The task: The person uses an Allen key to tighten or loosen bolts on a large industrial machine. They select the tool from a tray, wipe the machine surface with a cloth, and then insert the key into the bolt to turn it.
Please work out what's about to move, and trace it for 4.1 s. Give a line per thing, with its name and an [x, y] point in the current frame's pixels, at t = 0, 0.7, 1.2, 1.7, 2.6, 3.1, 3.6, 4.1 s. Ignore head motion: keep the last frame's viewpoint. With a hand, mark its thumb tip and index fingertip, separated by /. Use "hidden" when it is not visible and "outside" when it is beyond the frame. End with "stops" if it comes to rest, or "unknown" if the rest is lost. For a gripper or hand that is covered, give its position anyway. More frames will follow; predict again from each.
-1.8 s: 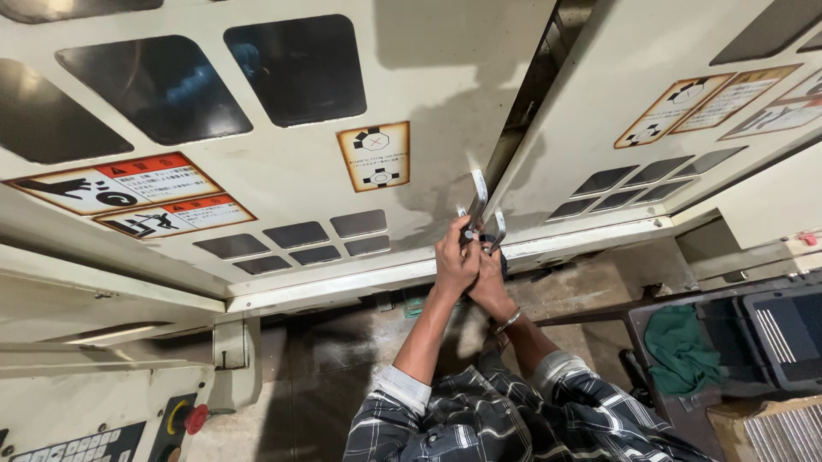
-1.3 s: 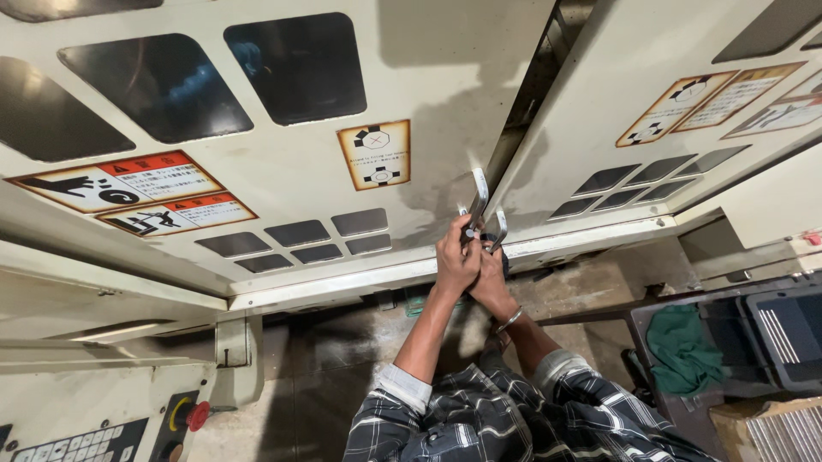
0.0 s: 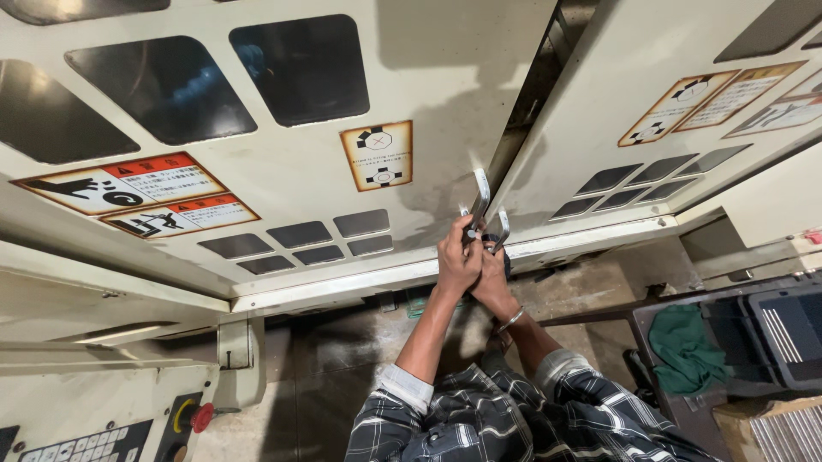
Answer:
cream sliding door with red warning labels: [288, 157] [288, 156] [287, 155] [287, 155] [285, 155] [268, 156] [235, 177] [251, 226]
cream sliding door with orange labels: [656, 112] [656, 112] [657, 112] [655, 111] [657, 111] [680, 117] [730, 152] [746, 165]
dark navy cloth: [507, 263] [507, 263] [507, 262] [507, 263] [507, 261] [482, 281] [522, 282] [556, 284]
dark metal rod tool: [471, 235] [471, 235] [470, 234] [469, 235] [469, 234] [458, 232] [415, 254] [365, 285]
short steel rod: hidden hidden hidden hidden hidden hidden [547, 249] [575, 244]
left hand: [475, 233]/[474, 216] [475, 234]/[474, 217] [474, 233]/[473, 216] [473, 233]/[472, 216] [472, 233]/[471, 216] [464, 238]/[468, 227] [429, 248]/[420, 238] [371, 268]/[355, 262]
right hand: [457, 265]/[462, 251] [457, 265]/[462, 252] [457, 264]/[462, 251] [457, 266]/[462, 252] [458, 263]/[462, 249] [484, 257]/[485, 238] [540, 247]/[550, 224] [566, 248]/[581, 226]

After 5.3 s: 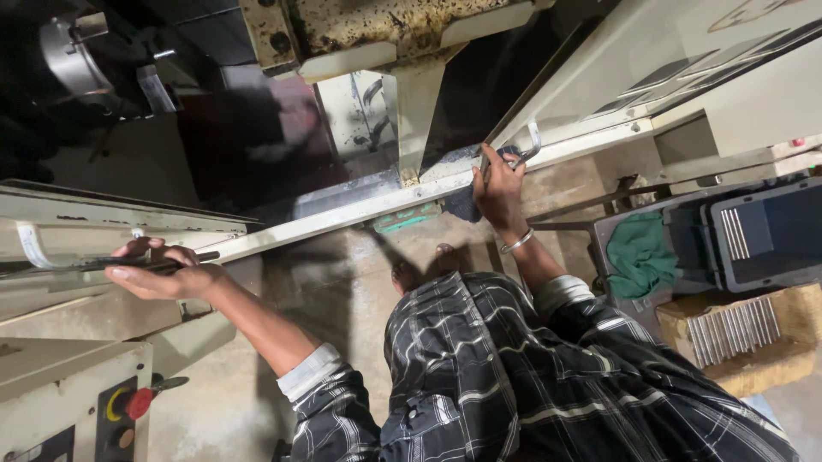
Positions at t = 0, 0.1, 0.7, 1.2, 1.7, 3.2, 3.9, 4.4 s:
cream sliding door with orange labels: [661, 41] [660, 42] [648, 43] [632, 41] [639, 35] [619, 38] stops
dark navy cloth: [462, 203] [461, 203] [458, 202] [454, 194] [451, 188] stops
short steel rod: [485, 167] [484, 166] [478, 161] [468, 168] [466, 165] stops
right hand: [475, 169]/[484, 146] [475, 169]/[485, 146] [469, 169]/[484, 142] [460, 170]/[468, 146] [461, 163]/[470, 142] [455, 164]/[458, 140] stops

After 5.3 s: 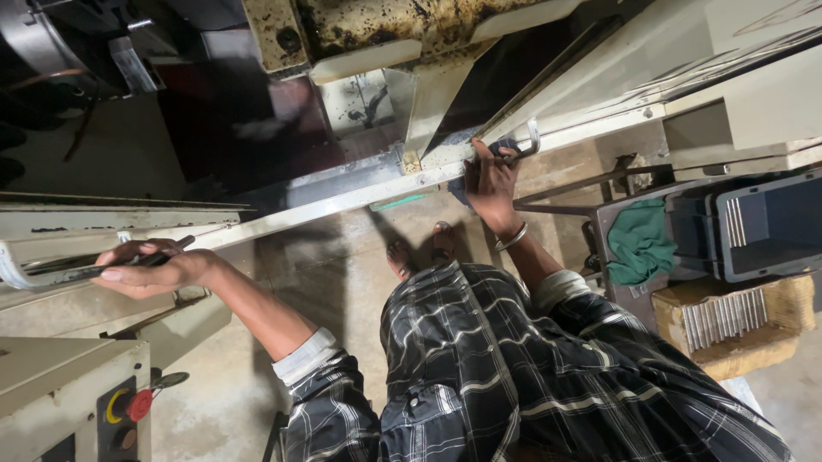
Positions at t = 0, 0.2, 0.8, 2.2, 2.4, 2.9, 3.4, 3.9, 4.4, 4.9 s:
cream sliding door with orange labels: [661, 44] [662, 43] [664, 43] [660, 45] [659, 46] [657, 47] [653, 45] [648, 43] stops

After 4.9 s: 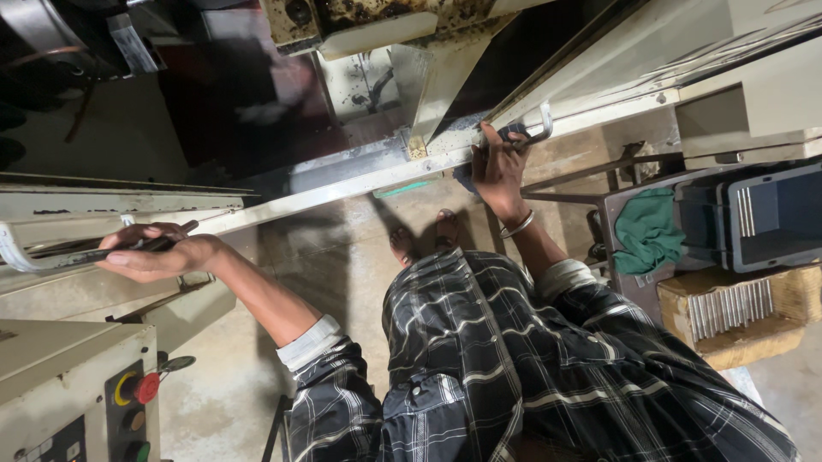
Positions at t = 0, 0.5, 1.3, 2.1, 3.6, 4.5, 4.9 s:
cream sliding door with red warning labels: [64, 226] [68, 222] [64, 224] [60, 223] [66, 210] [64, 199] [62, 199]
cream sliding door with orange labels: [672, 32] [669, 34] [665, 37] [662, 37] [645, 46] [601, 57] [598, 59]
dark navy cloth: [462, 176] [463, 176] [461, 177] [464, 174] [503, 134] [470, 144] [470, 147]
short steel rod: [480, 151] [481, 152] [479, 153] [480, 151] [472, 146] [443, 160] [439, 163]
left hand: [109, 254]/[127, 235] [119, 244]/[117, 235] [113, 250]/[126, 232] [103, 250]/[123, 233] [104, 242]/[124, 223] [103, 232]/[119, 217] [104, 231]/[117, 216]
right hand: [477, 146]/[485, 123] [477, 147]/[484, 124] [475, 148]/[482, 124] [472, 148]/[482, 127] [463, 148]/[477, 122] [436, 165]/[439, 140] [434, 167]/[434, 144]

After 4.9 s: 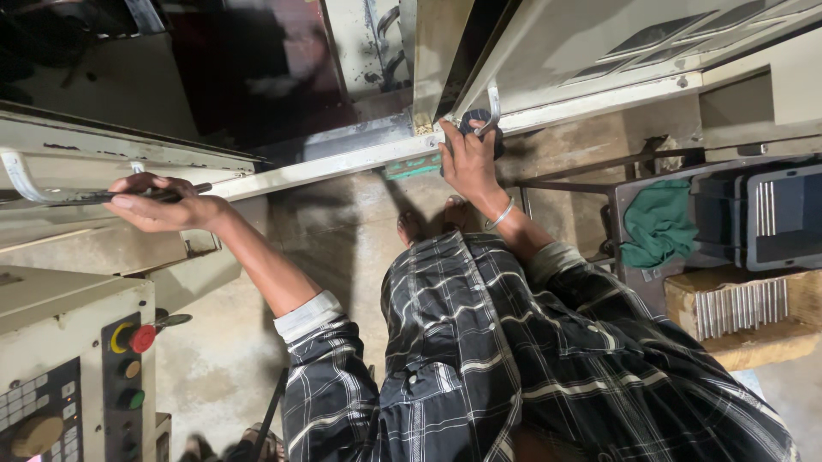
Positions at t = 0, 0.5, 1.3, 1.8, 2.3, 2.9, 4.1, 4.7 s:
cream sliding door with red warning labels: [74, 162] [77, 162] [73, 164] [75, 168] [83, 175] [82, 170] [98, 187] [147, 282]
cream sliding door with orange labels: [616, 33] [616, 35] [617, 36] [616, 37] [631, 36] [704, 27] [726, 46] hidden
dark navy cloth: [480, 126] [486, 130] [487, 129] [487, 130] [450, 164] [517, 142] [639, 106] hidden
dark metal rod tool: [162, 195] [166, 195] [162, 196] [163, 199] [166, 202] [163, 199] [189, 216] [288, 222]
short steel rod: [448, 142] [449, 144] [449, 142] [450, 143] [467, 134] [556, 93] [537, 173] outside
left hand: [114, 195]/[127, 182] [118, 196]/[135, 184] [117, 198]/[131, 183] [118, 200]/[132, 185] [120, 205]/[132, 192] [112, 204]/[133, 189] [136, 226]/[157, 205] [271, 241]/[290, 213]
right hand: [443, 146]/[444, 122] [444, 147]/[446, 123] [445, 145]/[446, 121] [445, 145]/[446, 120] [461, 137]/[466, 111] [553, 94]/[574, 69] [556, 145]/[556, 137] outside

